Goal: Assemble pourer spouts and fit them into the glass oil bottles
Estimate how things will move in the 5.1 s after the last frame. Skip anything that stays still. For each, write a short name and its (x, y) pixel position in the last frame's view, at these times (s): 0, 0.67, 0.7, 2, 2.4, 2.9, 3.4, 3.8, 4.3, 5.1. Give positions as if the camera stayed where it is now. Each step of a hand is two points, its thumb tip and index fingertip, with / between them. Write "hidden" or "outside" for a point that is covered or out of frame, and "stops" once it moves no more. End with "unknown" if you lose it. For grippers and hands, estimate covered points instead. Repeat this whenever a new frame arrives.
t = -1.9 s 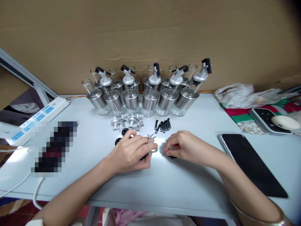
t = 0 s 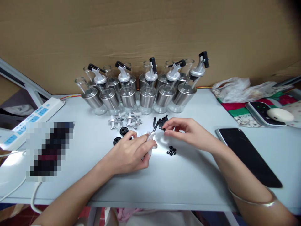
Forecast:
silver pourer spout body: (151, 137) (151, 137) (151, 137) (153, 140) (153, 140) (156, 139) (162, 131) (162, 126) (158, 134) (156, 137)
small black spout tip cap: (164, 129) (158, 130) (158, 130) (161, 135) (161, 136) (166, 131) (172, 124) (172, 119) (168, 126) (166, 129)
black ribbed round stopper: (144, 152) (144, 152) (144, 152) (144, 152) (144, 152) (144, 152) (145, 151) (151, 136) (154, 141) (151, 144)
left hand: (145, 149)/(156, 145) (143, 147)/(155, 144) (143, 147)/(155, 144) (139, 150)/(156, 147) (140, 150)/(156, 146) (135, 142)/(147, 136) (146, 150)/(146, 150) (144, 142)/(150, 140) (147, 145)/(151, 144) (148, 149)/(157, 136)
right hand: (164, 132)/(163, 131) (158, 129)/(151, 130) (158, 129)/(151, 130) (161, 133)/(151, 136) (161, 132)/(153, 136) (165, 127)/(157, 133) (168, 119)/(163, 125) (171, 114)/(165, 120) (166, 120)/(160, 126) (166, 126)/(158, 129)

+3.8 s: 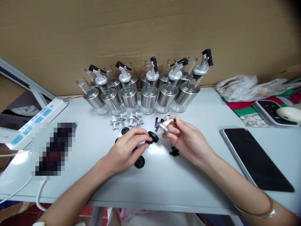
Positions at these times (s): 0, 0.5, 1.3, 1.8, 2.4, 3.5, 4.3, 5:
silver pourer spout body: (164, 127) (159, 134) (158, 138) (157, 138) (156, 138) (150, 135) (148, 142) (149, 144)
small black spout tip cap: (174, 120) (170, 127) (168, 130) (167, 131) (163, 130) hidden hidden hidden
black ribbed round stopper: (153, 137) (155, 141) (152, 145) (151, 145) (154, 147) (151, 140) (149, 148) (150, 151)
left hand: (145, 143)/(151, 141) (148, 146)/(153, 145) (150, 150)/(159, 137) (148, 150)/(157, 136) (152, 151)/(158, 138) (148, 144)/(147, 141) (145, 154)/(141, 153) (147, 155)/(138, 156)
right hand: (173, 114)/(167, 121) (168, 120)/(161, 127) (167, 127)/(160, 130) (167, 128)/(160, 132) (162, 126)/(153, 133) (155, 148)/(152, 136) (154, 154)/(149, 145) (156, 156)/(152, 149)

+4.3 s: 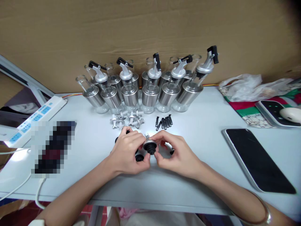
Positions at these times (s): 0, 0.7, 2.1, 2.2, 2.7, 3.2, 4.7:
silver pourer spout body: (149, 142) (150, 144) (153, 137) (154, 138) (152, 136) (150, 131) (155, 138)
black ribbed round stopper: (150, 148) (151, 150) (153, 144) (154, 145) (152, 142) (149, 140) (153, 149)
left hand: (145, 154)/(142, 152) (147, 155)/(138, 155) (150, 149)/(153, 140) (155, 153)/(156, 139) (155, 149)/(155, 135) (152, 144)/(156, 134) (154, 149)/(157, 144)
right hand: (155, 153)/(150, 145) (157, 156)/(153, 149) (159, 150)/(155, 138) (159, 151)/(158, 140) (155, 145)/(155, 139) (165, 132)/(160, 134) (161, 130)/(162, 133)

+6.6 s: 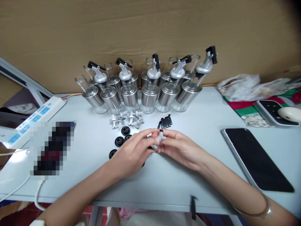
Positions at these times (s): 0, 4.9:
silver pourer spout body: (159, 140) (150, 153)
black ribbed round stopper: (151, 148) (146, 158)
left hand: (153, 148)/(159, 145) (148, 153)/(151, 155)
right hand: (157, 141)/(155, 139) (135, 189)/(135, 181)

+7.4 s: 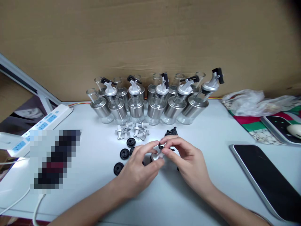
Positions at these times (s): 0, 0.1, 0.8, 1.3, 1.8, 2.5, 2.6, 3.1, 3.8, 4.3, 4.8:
silver pourer spout body: (157, 154) (157, 154) (156, 155) (158, 157) (158, 158) (158, 158) (158, 158) (157, 160) (164, 147) (179, 125) (194, 116)
black ribbed round stopper: hidden hidden hidden (152, 166) (152, 166) (151, 165) (151, 165) (153, 169) (158, 156) hidden hidden
black spout flip lever: (165, 147) (161, 146) (160, 145) (163, 148) (163, 149) (163, 150) (163, 150) (162, 149) (172, 130) (196, 113) (213, 98)
glass oil bottle with steel sleeve: (101, 108) (101, 108) (101, 108) (101, 108) (101, 108) (101, 108) (101, 108) (101, 108) (101, 108) (101, 108) (88, 106)
left hand: (154, 161)/(161, 162) (153, 161)/(160, 161) (153, 161)/(158, 161) (157, 167)/(159, 163) (157, 167)/(159, 162) (157, 168)/(160, 163) (158, 168)/(160, 162) (160, 173)/(160, 167) (171, 175)/(165, 138) (91, 95)/(88, 85) (73, 80)/(82, 82)
right hand: (163, 148)/(166, 151) (162, 147)/(164, 150) (161, 144)/(161, 147) (164, 147)/(164, 149) (165, 149)/(159, 144) (163, 151)/(155, 157) (164, 151)/(154, 157) (159, 157)/(155, 164) (172, 131)/(165, 144) (183, 92)/(195, 131) (203, 67)/(210, 113)

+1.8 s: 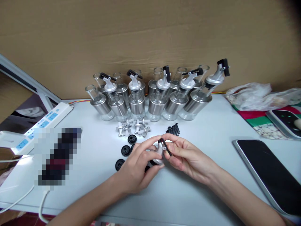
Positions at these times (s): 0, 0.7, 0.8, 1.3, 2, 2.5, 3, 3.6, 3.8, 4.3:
silver pourer spout body: (159, 154) (159, 154) (159, 154) (158, 156) (165, 143) (183, 119) (198, 110) (215, 94) (196, 103) (188, 95)
black ribbed round stopper: (153, 163) (153, 161) (153, 161) (154, 165) (160, 153) hidden hidden (197, 99) (180, 108) (174, 102)
black spout flip lever: (165, 145) (164, 146) (164, 146) (164, 145) (174, 125) (202, 105) (220, 89) (241, 82) (220, 92) (211, 65)
glass oil bottle with steel sleeve: (101, 105) (101, 105) (101, 105) (101, 105) (101, 105) (101, 105) (88, 104) (143, 138) (140, 140) (140, 141)
left hand: (159, 164)/(161, 158) (159, 164)/(161, 159) (159, 164)/(161, 159) (162, 169)/(162, 164) (173, 172)/(167, 134) (90, 92)/(86, 82) (70, 76)/(80, 78) (187, 129)/(181, 116) (183, 132)/(179, 102) (180, 123)/(190, 89)
right hand: (167, 145)/(160, 140) (165, 147)/(157, 154) (165, 147)/(155, 153) (160, 153)/(157, 160) (174, 126)/(167, 140) (187, 82)/(200, 125) (209, 54)/(217, 105) unknown

